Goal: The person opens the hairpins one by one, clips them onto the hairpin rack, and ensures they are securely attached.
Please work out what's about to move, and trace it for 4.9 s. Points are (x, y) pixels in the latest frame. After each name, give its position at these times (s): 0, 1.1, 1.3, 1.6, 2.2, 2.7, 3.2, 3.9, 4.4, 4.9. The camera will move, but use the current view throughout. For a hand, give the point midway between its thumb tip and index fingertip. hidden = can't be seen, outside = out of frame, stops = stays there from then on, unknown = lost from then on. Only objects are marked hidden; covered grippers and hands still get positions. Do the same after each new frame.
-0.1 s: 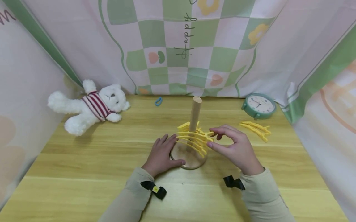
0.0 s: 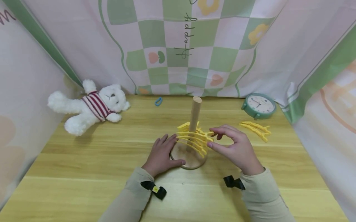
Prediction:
yellow hairpin: (255, 129) (255, 129) (255, 129) (255, 129) (255, 129) (251, 129) (252, 131) (250, 130) (241, 121) (227, 124)
right hand: (216, 138) (238, 128) (243, 127) (255, 125) (267, 127) (263, 131) (266, 134) (266, 135) (257, 131) (246, 134)

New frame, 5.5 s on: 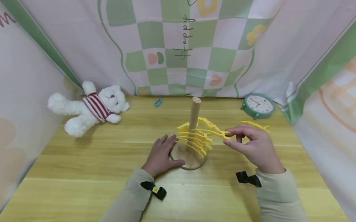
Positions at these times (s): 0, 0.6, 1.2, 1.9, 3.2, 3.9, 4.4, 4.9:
yellow hairpin: (211, 128) (201, 128) (199, 127) stops
right hand: (232, 138) (224, 138) (220, 137) (219, 136) (224, 133) (246, 124) (259, 122) (266, 126)

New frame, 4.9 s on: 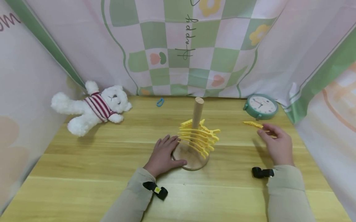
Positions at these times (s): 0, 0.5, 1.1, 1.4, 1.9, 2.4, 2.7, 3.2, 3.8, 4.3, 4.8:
yellow hairpin: (259, 126) (259, 126) (259, 127) (256, 127) (248, 125) (245, 117) (239, 116) (231, 117) (217, 124) (212, 125) (209, 127)
right hand: (268, 127) (276, 129) (275, 131) (271, 133) (266, 129) (263, 124) (258, 124) (251, 127) (239, 134) (234, 136) (232, 138)

